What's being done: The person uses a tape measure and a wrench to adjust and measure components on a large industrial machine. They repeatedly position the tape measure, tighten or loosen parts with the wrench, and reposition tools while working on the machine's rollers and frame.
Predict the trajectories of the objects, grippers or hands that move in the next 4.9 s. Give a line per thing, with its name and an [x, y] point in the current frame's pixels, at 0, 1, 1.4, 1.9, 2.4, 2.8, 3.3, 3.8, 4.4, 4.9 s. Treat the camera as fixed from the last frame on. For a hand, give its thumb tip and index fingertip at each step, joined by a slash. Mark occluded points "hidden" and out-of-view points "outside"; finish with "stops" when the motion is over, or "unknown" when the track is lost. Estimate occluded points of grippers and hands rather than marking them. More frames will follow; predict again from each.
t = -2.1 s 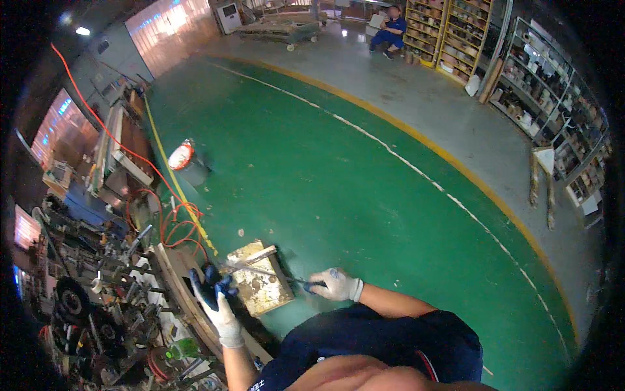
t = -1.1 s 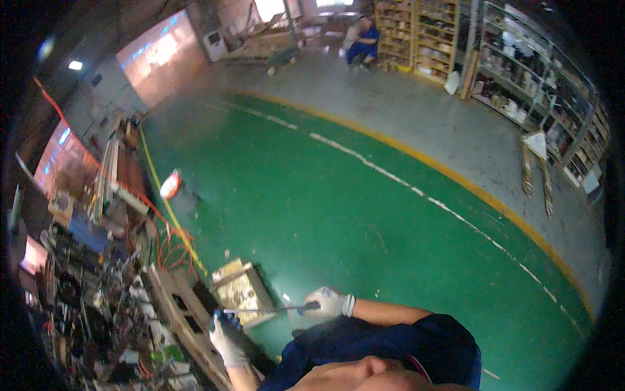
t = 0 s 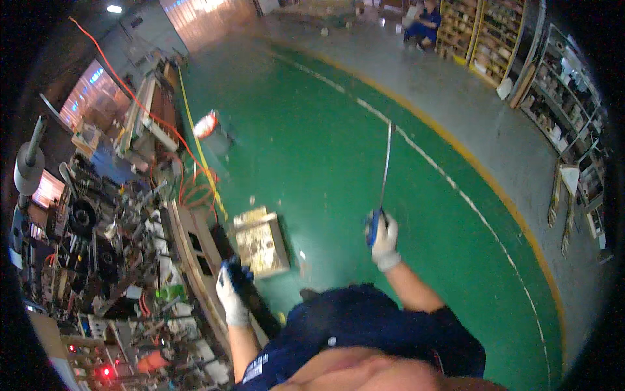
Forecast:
long metal wrench: [386, 171] hidden hidden [270, 286] [268, 268] [255, 262] [148, 268] [50, 226] [53, 249] [57, 255]
left hand: [226, 264]/[233, 262] [226, 277]/[244, 268] [234, 277]/[247, 274] [237, 289]/[249, 284] [239, 259]/[258, 255] [202, 267]/[214, 253] [124, 292]/[115, 279] [67, 294]/[59, 290] [65, 289]/[62, 287] [68, 281]/[54, 273]
right hand: [370, 221]/[365, 226] [412, 52]/outside [431, 80]/[433, 39] unknown

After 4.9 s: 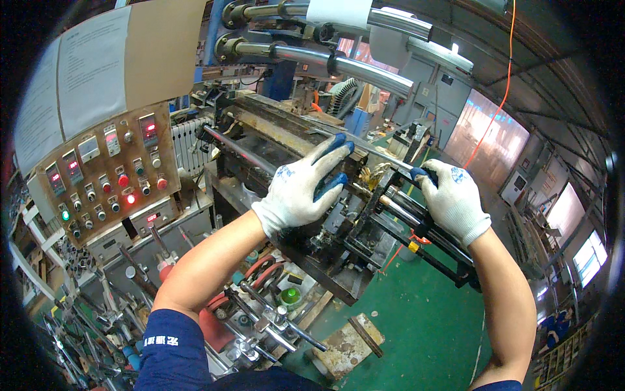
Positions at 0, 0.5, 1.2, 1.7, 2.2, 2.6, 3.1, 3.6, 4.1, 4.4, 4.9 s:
long metal wrench: [369, 150] [386, 171] [413, 183] hidden hidden hidden hidden hidden hidden hidden hidden
left hand: [337, 187]/[348, 146] [340, 186]/[355, 147] [338, 178]/[351, 140] [327, 171]/[338, 137] unknown
right hand: [420, 179]/[427, 167] [417, 196]/[424, 182] [445, 211]/[449, 201] [453, 231]/[462, 206] [416, 355]/[426, 347] outside outside outside outside outside outside

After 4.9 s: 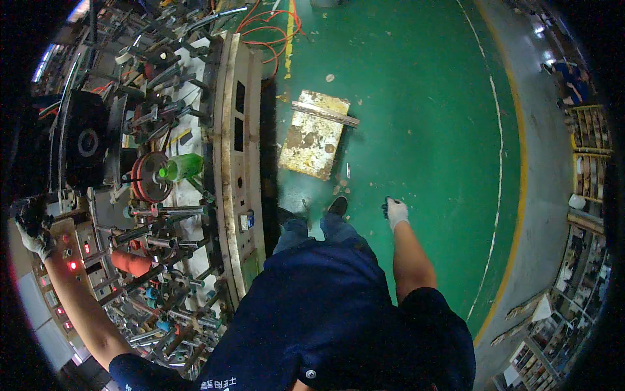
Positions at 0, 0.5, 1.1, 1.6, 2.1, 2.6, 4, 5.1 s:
left hand: [32, 204]/[34, 191] [32, 210]/[34, 196] [26, 214]/[28, 208] [71, 254]/[65, 241] [282, 311]/[277, 305] [274, 328]/[273, 328] [311, 255]/[307, 255] [427, 246]/[426, 250]
right hand: [389, 198]/[388, 202] [375, 209]/[376, 210] [376, 204]/[376, 207] [374, 178]/[375, 179] [367, 231]/[370, 231] [389, 238]/[389, 238] [446, 187]/[443, 190] [376, 86]/[378, 88]

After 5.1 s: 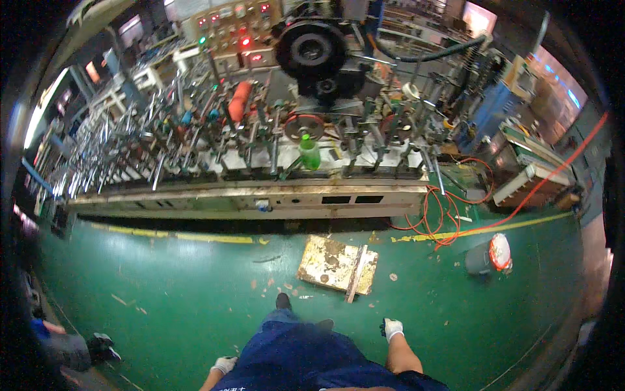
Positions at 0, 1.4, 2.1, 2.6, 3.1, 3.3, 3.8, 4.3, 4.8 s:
long metal wrench: hidden hidden hidden [385, 176] [338, 225] [308, 223] [294, 203] hidden hidden
left hand: [237, 359]/[233, 360] [214, 257]/[214, 261] [214, 269]/[214, 273] [257, 220]/[261, 206] [300, 198]/[305, 200] [287, 202]/[284, 210] [226, 132]/[236, 132] [193, 31]/[204, 18] outside
right hand: [385, 317]/[384, 320] [394, 84]/[399, 72] [427, 87]/[428, 77] [412, 206]/[416, 194] [382, 259]/[389, 241] [371, 258]/[376, 243] [321, 237]/[324, 227] [255, 132]/[266, 108] [304, 189]/[319, 180]

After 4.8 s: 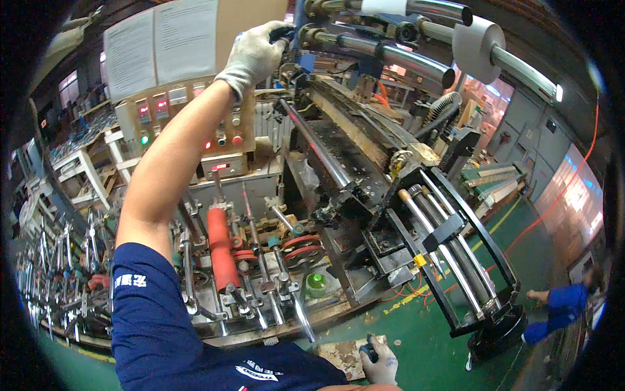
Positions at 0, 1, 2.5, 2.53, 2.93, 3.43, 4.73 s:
left hand: [279, 37]/[288, 25] [306, 58]/[318, 49] [319, 65]/[333, 67] [318, 64]/[333, 65] [321, 74]/[333, 77] [321, 87]/[334, 84] [326, 145]/[375, 111]
right hand: [361, 351]/[372, 338] [365, 374]/[376, 368] [359, 380]/[372, 371] [360, 380]/[372, 371] [359, 377]/[371, 370] [360, 372]/[370, 366] [373, 378]/[386, 369]

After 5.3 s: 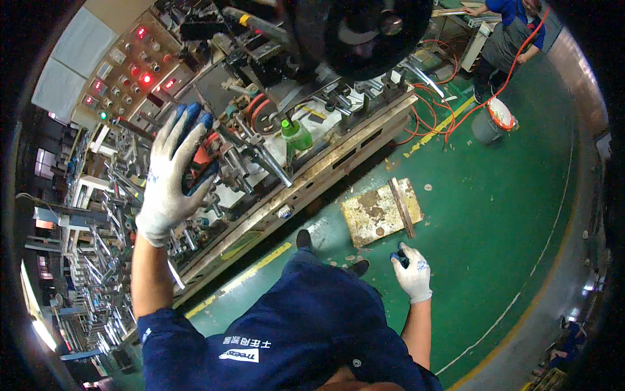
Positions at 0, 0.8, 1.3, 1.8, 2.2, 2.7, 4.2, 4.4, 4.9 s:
tape measure strip: hidden hidden hidden hidden hidden hidden [276, 159] [262, 130] [213, 42]
left hand: [205, 169]/[203, 118] [201, 161]/[194, 140] [203, 148]/[195, 141] [213, 159]/[203, 144] [217, 165]/[209, 150] [216, 168]/[210, 156] [238, 154]/[250, 125] [215, 147]/[225, 138] [185, 128]/[206, 108]
right hand: [394, 259]/[403, 245] [361, 256]/[371, 244] [387, 258]/[393, 245] [339, 183]/[344, 171] [325, 134]/[332, 125] [331, 130]/[335, 123] [322, 173]/[320, 163] [303, 152]/[321, 116] [227, 160]/[225, 139]

